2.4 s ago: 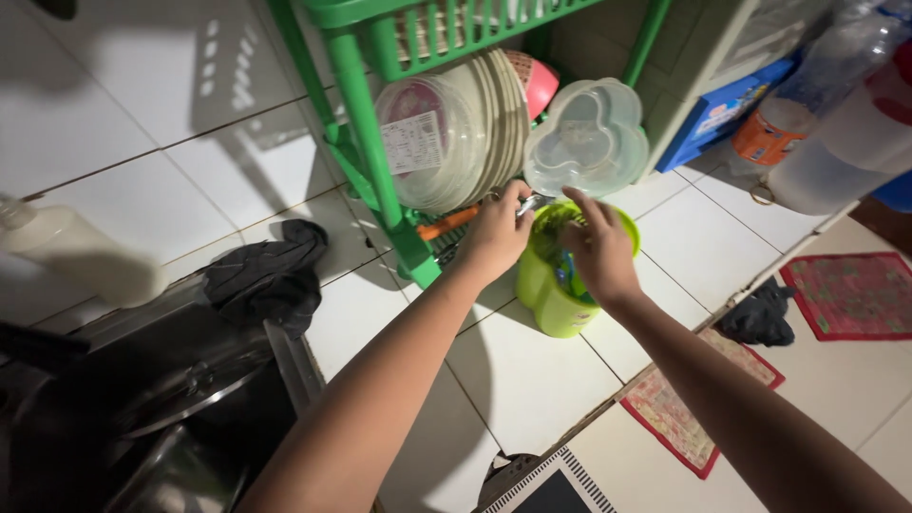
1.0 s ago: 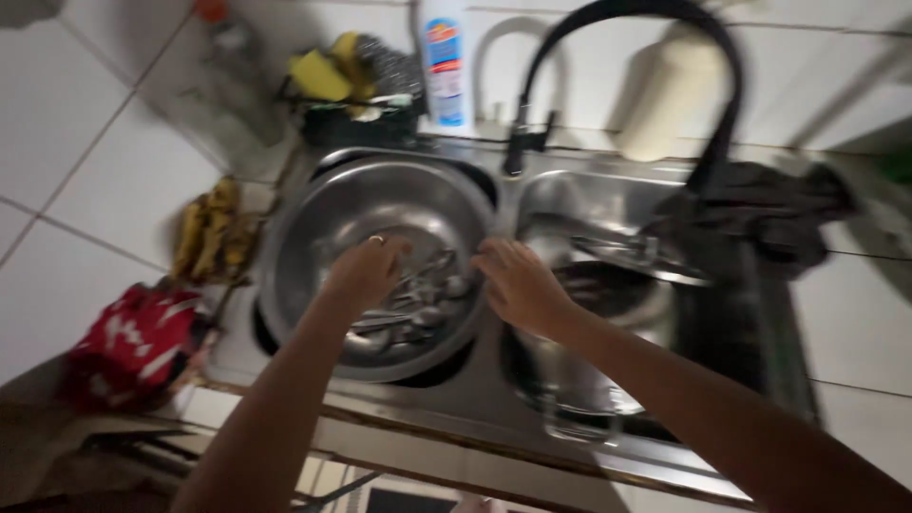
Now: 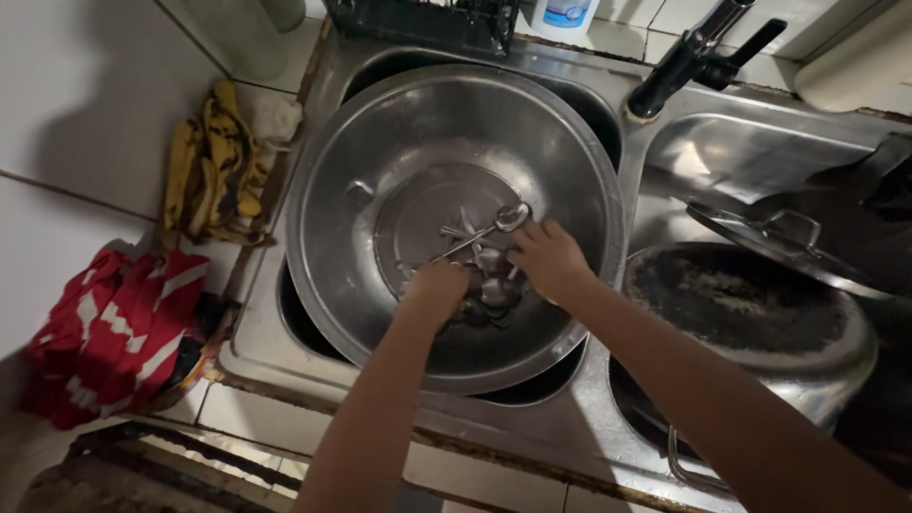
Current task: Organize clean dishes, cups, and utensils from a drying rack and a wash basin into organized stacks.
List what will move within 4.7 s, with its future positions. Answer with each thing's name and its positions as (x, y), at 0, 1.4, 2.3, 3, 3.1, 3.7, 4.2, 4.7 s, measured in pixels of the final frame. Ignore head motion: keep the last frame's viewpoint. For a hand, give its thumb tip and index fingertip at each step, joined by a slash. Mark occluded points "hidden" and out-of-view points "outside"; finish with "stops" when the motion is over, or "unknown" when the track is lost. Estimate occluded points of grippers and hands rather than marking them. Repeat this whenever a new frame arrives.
large bunch of metal spoons: (477, 268) (421, 198) (460, 201) (461, 230) (472, 237) (502, 228) (378, 207) (321, 243)
left hand: (454, 298)/(454, 285) (425, 190)/(432, 216) (466, 222)/(450, 227) (454, 255)/(448, 225) (471, 255)/(468, 240) (526, 254)/(504, 242) (402, 215)/(402, 225) (341, 230)/(345, 260)
right hand: (533, 272)/(514, 255) (543, 268)/(530, 234) (523, 230)/(513, 211) (533, 292)/(504, 265) (532, 287)/(519, 251) (541, 211)/(525, 204) (466, 230)/(458, 207) (427, 280)/(410, 281)

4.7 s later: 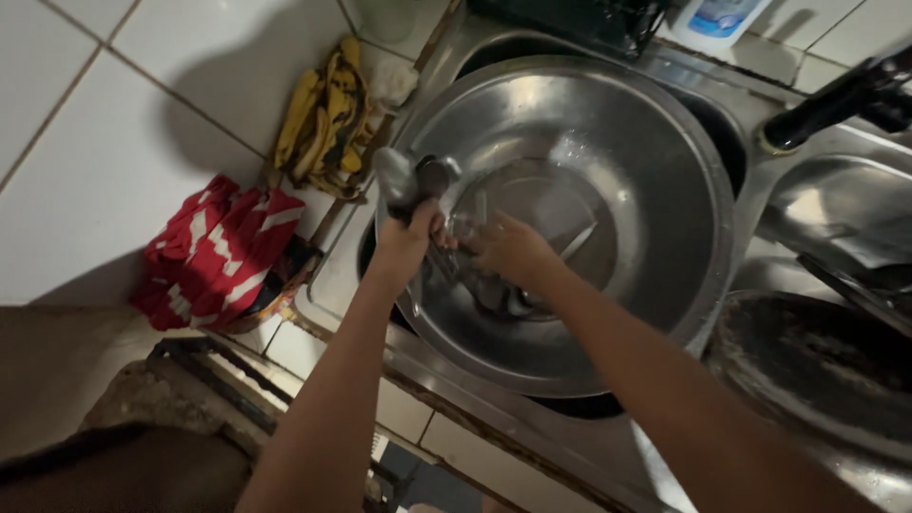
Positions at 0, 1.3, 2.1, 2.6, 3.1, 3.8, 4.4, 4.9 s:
large bunch of metal spoons: (413, 207) (500, 223) (485, 225) (418, 223) (493, 205) outside outside hidden
pair of metal spoons: hidden hidden hidden (530, 294) (613, 212) outside outside hidden
left hand: (435, 198)/(432, 228) (543, 231)/(534, 226) (518, 221)/(516, 228) (461, 216)/(441, 206) (536, 191)/(518, 216) outside outside unknown
right hand: (497, 268)/(479, 265) (570, 265)/(557, 266) (514, 275)/(520, 294) (557, 286)/(538, 269) (611, 245)/(609, 248) outside outside unknown

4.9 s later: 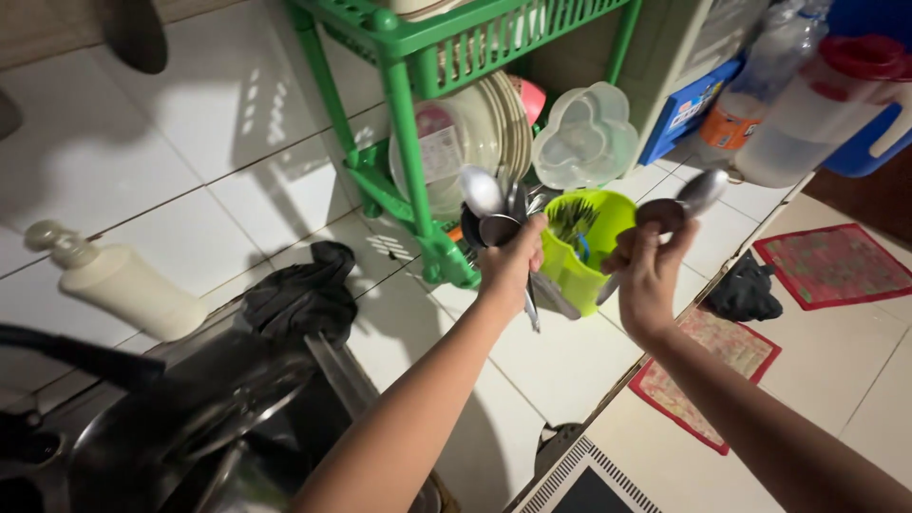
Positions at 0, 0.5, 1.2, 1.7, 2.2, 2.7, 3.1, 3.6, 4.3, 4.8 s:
clear flower-shaped plastic lid: (584, 138) (584, 138) (584, 138) (584, 138) (584, 138) (584, 138) (584, 138) (584, 138) (607, 214) (606, 207)
large bunch of metal spoons: (499, 231) (552, 155) (606, 157) (620, 127) (616, 151) (606, 182) (614, 193) (631, 223) hidden hidden
pair of metal spoons: (667, 217) (669, 203) (662, 225) (615, 259) (608, 263) (608, 263) (608, 263) (608, 263) hidden hidden
left hand: (547, 220)/(534, 248) (577, 141)/(571, 160) (634, 157)/(622, 160) (644, 131)/(638, 146) (655, 150)/(647, 165) (639, 182)/(613, 173) (658, 204)/(582, 150) (653, 175)/(640, 169) (555, 219)/(542, 206) (604, 266)/(564, 205)
right hand: (649, 224)/(652, 220) (644, 218)/(645, 213) (642, 245)/(638, 242) (623, 286)/(619, 258) (611, 237)/(618, 194) (600, 241)/(595, 215) (603, 238)/(604, 202) (639, 183)/(644, 156) (647, 229)/(649, 198) (633, 246)/(655, 194)

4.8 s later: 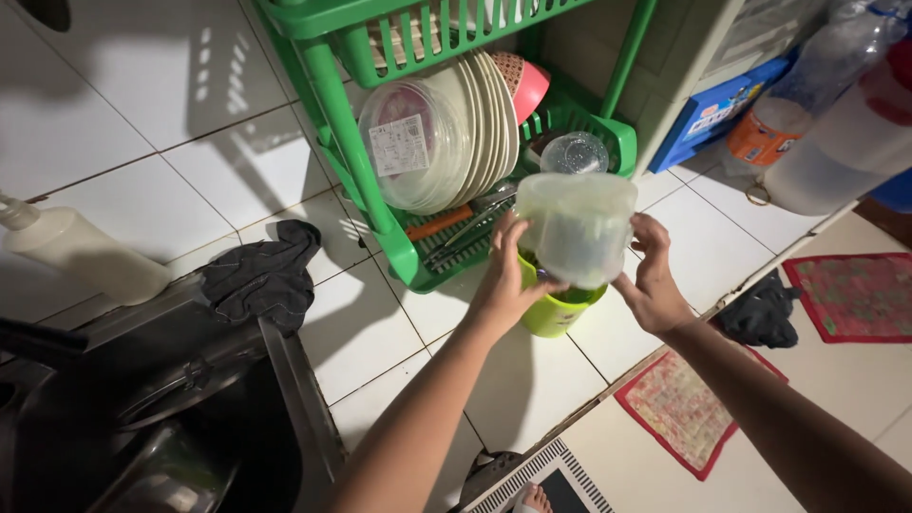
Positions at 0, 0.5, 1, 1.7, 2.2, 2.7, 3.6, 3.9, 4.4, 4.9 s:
lime green utensil holder: (556, 302) (556, 302) (567, 306) (555, 305) (544, 307) (585, 274) (686, 189) (688, 191) (641, 256) hidden
clear flower-shaped plastic lid: (576, 227) (565, 237) (561, 230) (573, 239) (577, 246) (639, 199) (782, 111) (779, 130) hidden hidden
left hand: (566, 291)/(528, 217) (549, 296)/(520, 231) (576, 255)/(508, 218) (564, 294)/(515, 230) (540, 299)/(522, 263) (582, 250)/(561, 226) (600, 202)/(574, 166) (565, 222)/(540, 182) (320, 386)/(272, 349) outside
right hand: (604, 273)/(637, 217) (602, 302)/(622, 253) (604, 276)/(631, 246) (598, 309)/(610, 274) (556, 306)/(583, 255) (594, 277)/(634, 221) (660, 206)/(709, 147) (623, 232)/(650, 172) (407, 377)/(382, 330) outside

